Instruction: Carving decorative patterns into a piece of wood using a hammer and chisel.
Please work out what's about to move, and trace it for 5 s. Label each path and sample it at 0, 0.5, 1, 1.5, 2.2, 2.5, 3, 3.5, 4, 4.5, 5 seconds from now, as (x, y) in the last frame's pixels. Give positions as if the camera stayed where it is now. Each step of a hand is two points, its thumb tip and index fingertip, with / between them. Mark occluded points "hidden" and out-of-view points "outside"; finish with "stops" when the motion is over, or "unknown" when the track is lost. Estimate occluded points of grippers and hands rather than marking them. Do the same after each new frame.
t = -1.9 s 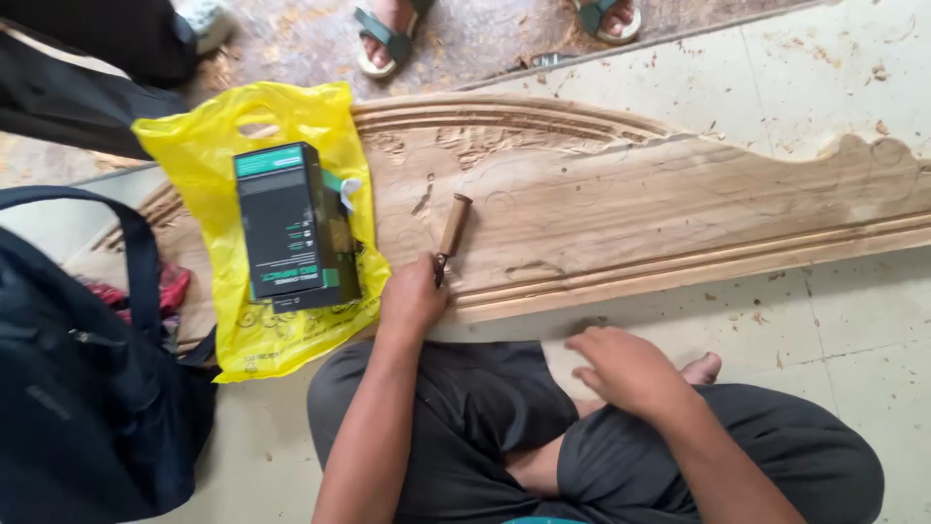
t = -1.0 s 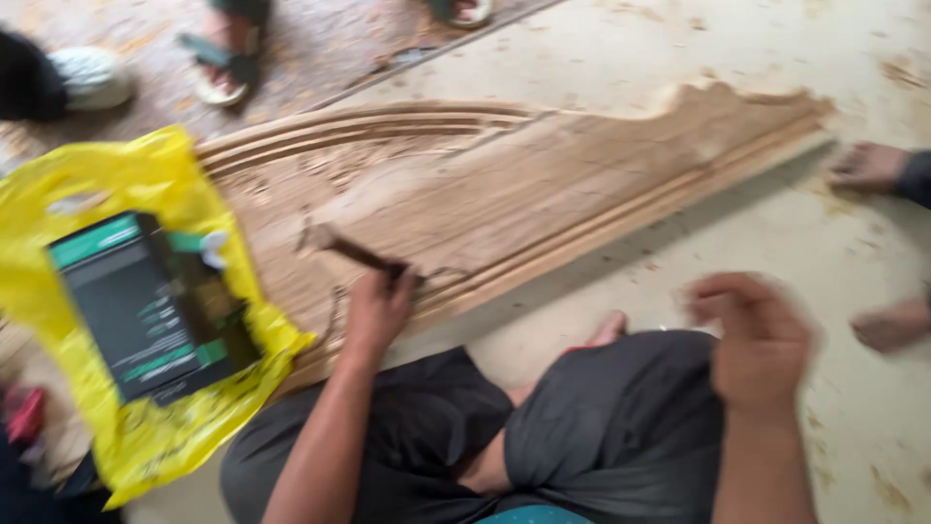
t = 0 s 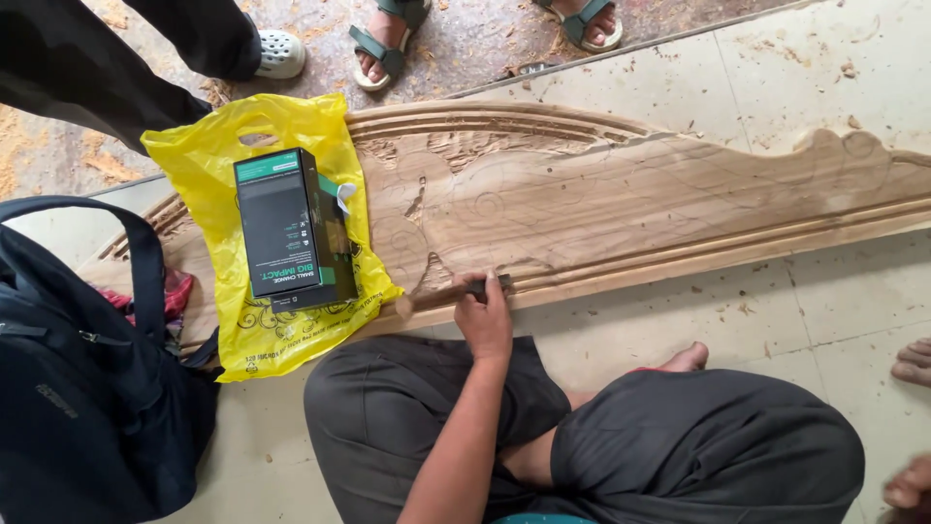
wooden-handled chisel: (448, 294) (451, 305) (450, 304) (441, 304) (430, 304) (425, 304) (433, 309) (434, 309) (438, 296) (442, 284) (445, 272)
ball-peen hammer with dark handle: hidden (684, 362) (669, 343) (299, 501) (444, 271) (596, 275) (591, 294) (552, 308) (498, 328) (385, 362) (597, 270)
left hand: (491, 275)/(485, 277) (488, 278)/(482, 283) (487, 276)/(482, 285) (482, 280)/(479, 284) (482, 260)/(472, 257) (465, 278)/(462, 285) (470, 279)/(465, 286) (472, 279)/(466, 288) (465, 294)/(474, 292) (472, 287)/(473, 289) (478, 260)/(471, 264)

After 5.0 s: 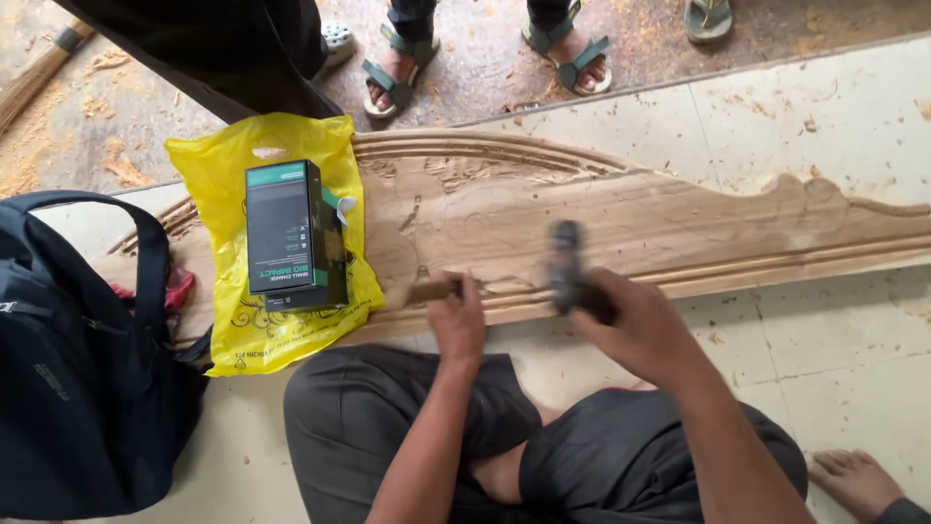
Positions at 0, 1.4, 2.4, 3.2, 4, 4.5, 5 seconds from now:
wooden-handled chisel: (441, 288) (552, 242) (475, 270) (447, 270) (501, 218) (516, 216) (516, 219)
ball-peen hammer with dark handle: (582, 288) (799, 217) (693, 279) (647, 258) (669, 290) (665, 190) (550, 78)
left hand: (473, 279)/(466, 282) (523, 274)/(530, 273) (487, 300)/(493, 286) (479, 292)/(475, 285) (521, 255)/(516, 244) (528, 260)/(521, 249) (528, 268)/(520, 256)
right hand: (567, 322)/(575, 297) (727, 230)/(726, 239) (656, 289)/(665, 287) (618, 267)/(628, 272) (633, 305)/(643, 306) (620, 215)/(635, 209) (531, 143)/(539, 129)

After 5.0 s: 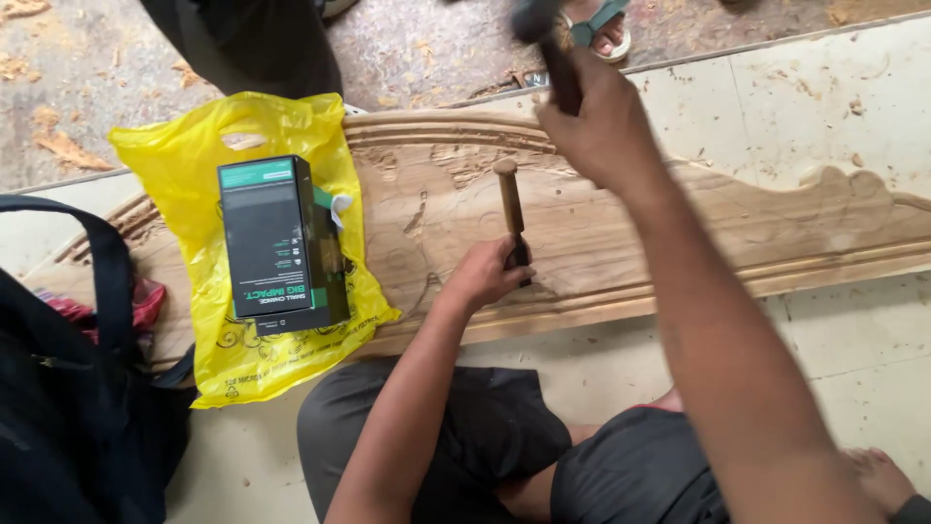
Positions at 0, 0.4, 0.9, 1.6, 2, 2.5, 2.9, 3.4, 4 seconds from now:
wooden-handled chisel: (514, 220) (515, 227) (522, 241) (497, 265) (533, 283) (507, 259) (453, 240) (442, 283) (439, 280)
ball-peen hammer with dark handle: (557, 70) (539, 156) (566, 193) (687, 289) (685, 288) (691, 284) (694, 283) stops
left hand: (529, 273)/(519, 259) (529, 279)/(511, 260) (530, 291)/(517, 270) (490, 300)/(493, 290) (505, 306)/(502, 297) (493, 289)/(488, 281) (473, 279)/(484, 259) (496, 306)/(473, 268) (491, 295)/(483, 285)
right hand: (536, 146)/(543, 128) (550, 167)/(551, 159) (573, 230)/(582, 220) (652, 314)/(664, 309) (651, 310)/(664, 309) (656, 306)/(667, 301) stops

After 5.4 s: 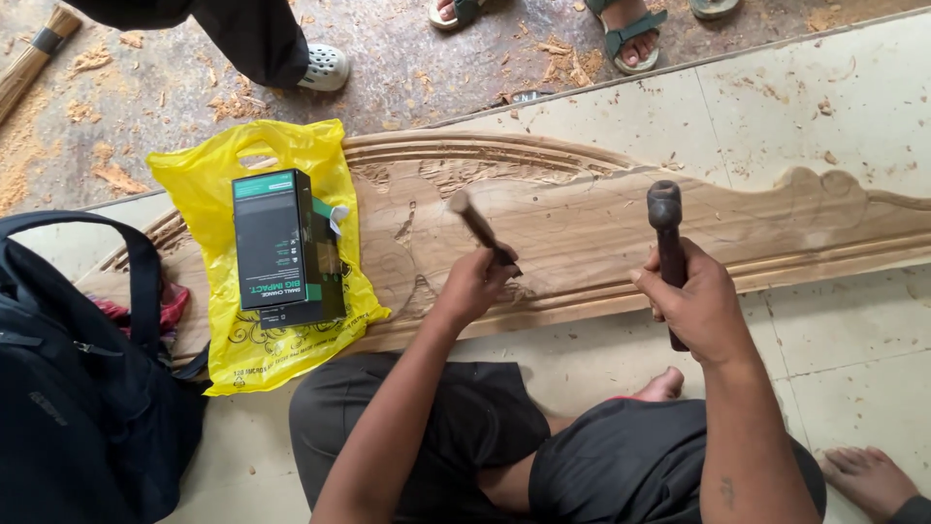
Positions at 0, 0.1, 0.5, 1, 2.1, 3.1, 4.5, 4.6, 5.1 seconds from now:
wooden-handled chisel: (484, 234) (505, 235) (527, 225) (539, 239) (547, 245) (446, 296) (532, 262) (548, 251) (584, 250)
ball-peen hammer with dark handle: (671, 255) (671, 256) (664, 254) (584, 194) (598, 209) (577, 247) (673, 298) (689, 294) (898, 261)
left hand: (510, 267)/(508, 257) (518, 272)/(515, 262) (526, 273)/(524, 262) (528, 283)/(528, 270) (523, 298)/(522, 282) (487, 290)/(483, 294) (529, 282)/(530, 276) (534, 283)/(536, 277) (548, 271)/(558, 274)
right hand: (635, 274)/(649, 273) (634, 273)/(648, 272) (629, 271)/(643, 270) (592, 199)/(603, 191) (597, 244)/(609, 235) (552, 284)/(571, 268) (629, 318)/(642, 313) (641, 314)/(657, 310) (806, 242)/(830, 248)

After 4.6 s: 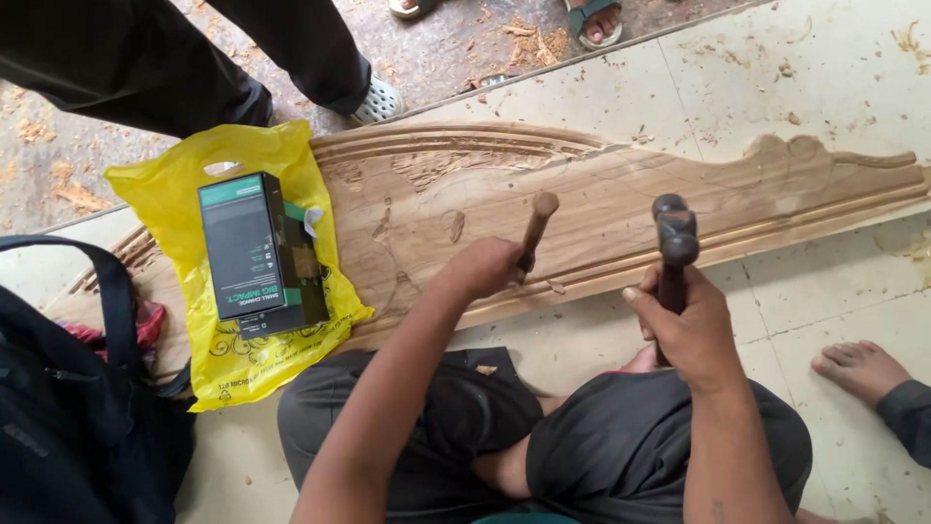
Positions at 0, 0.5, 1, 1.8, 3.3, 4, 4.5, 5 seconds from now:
wooden-handled chisel: (532, 237) (569, 234) (575, 247) (531, 220) (470, 248) (543, 275) (521, 250) (517, 249)
ball-peen hammer with dark handle: (673, 271) (877, 223) (771, 208) (665, 240) (661, 274) (652, 256) (654, 249) (655, 244)
left hand: (521, 271)/(523, 265) (534, 258)/(544, 261) (539, 260)/(547, 262) (512, 264)/(517, 251) (481, 295)/(484, 289) (513, 312)/(510, 304) (512, 298)/(499, 286) (506, 290)/(495, 279)
right hand: (628, 295)/(643, 289) (786, 210)/(810, 214) (694, 211)/(710, 218) (629, 256)/(643, 253) (630, 293)/(638, 289) (622, 272)/(631, 268) (624, 265)/(633, 259) (624, 260)/(634, 254)

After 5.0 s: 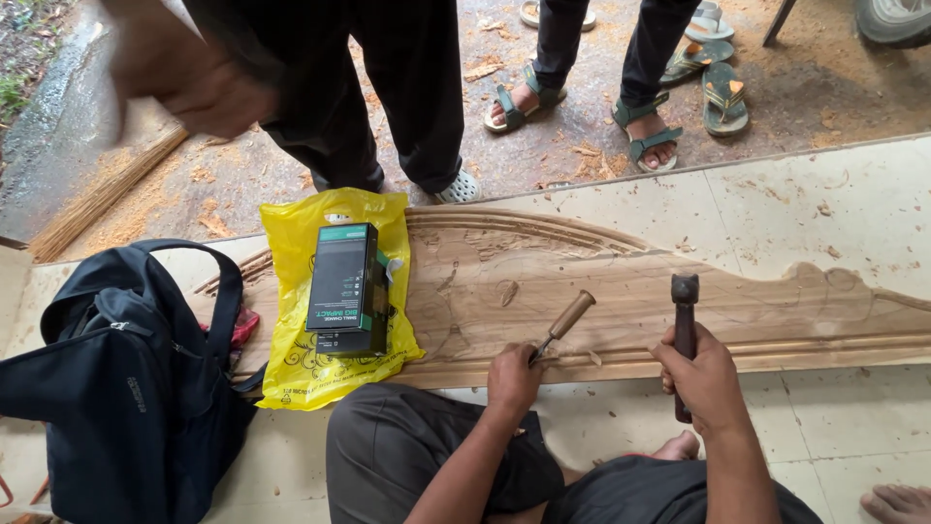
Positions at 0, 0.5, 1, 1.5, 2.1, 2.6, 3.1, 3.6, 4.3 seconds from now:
wooden-handled chisel: (559, 327) (573, 332) (577, 333) (552, 256) (463, 333) (474, 357) (523, 385) (576, 416) (525, 309)
ball-peen hammer with dark handle: (684, 336) (692, 330) (697, 330) (693, 330) (681, 335) (625, 338) (449, 347) (537, 333) (714, 329)
left hand: (543, 363)/(535, 351) (538, 355)/(537, 354) (544, 355)/(539, 351) (540, 285)/(526, 288) (507, 334)/(508, 332) (513, 348)/(514, 348) (479, 365)/(477, 352) (576, 403)/(584, 391) (521, 347)/(504, 338)
right hand: (654, 346)/(665, 342) (660, 342)/(670, 339) (661, 337)/(675, 335) (659, 338)/(671, 335) (650, 345)/(662, 342) (608, 360)/(617, 354) (453, 347)/(448, 338) (567, 351)/(555, 333) (698, 350)/(735, 331)

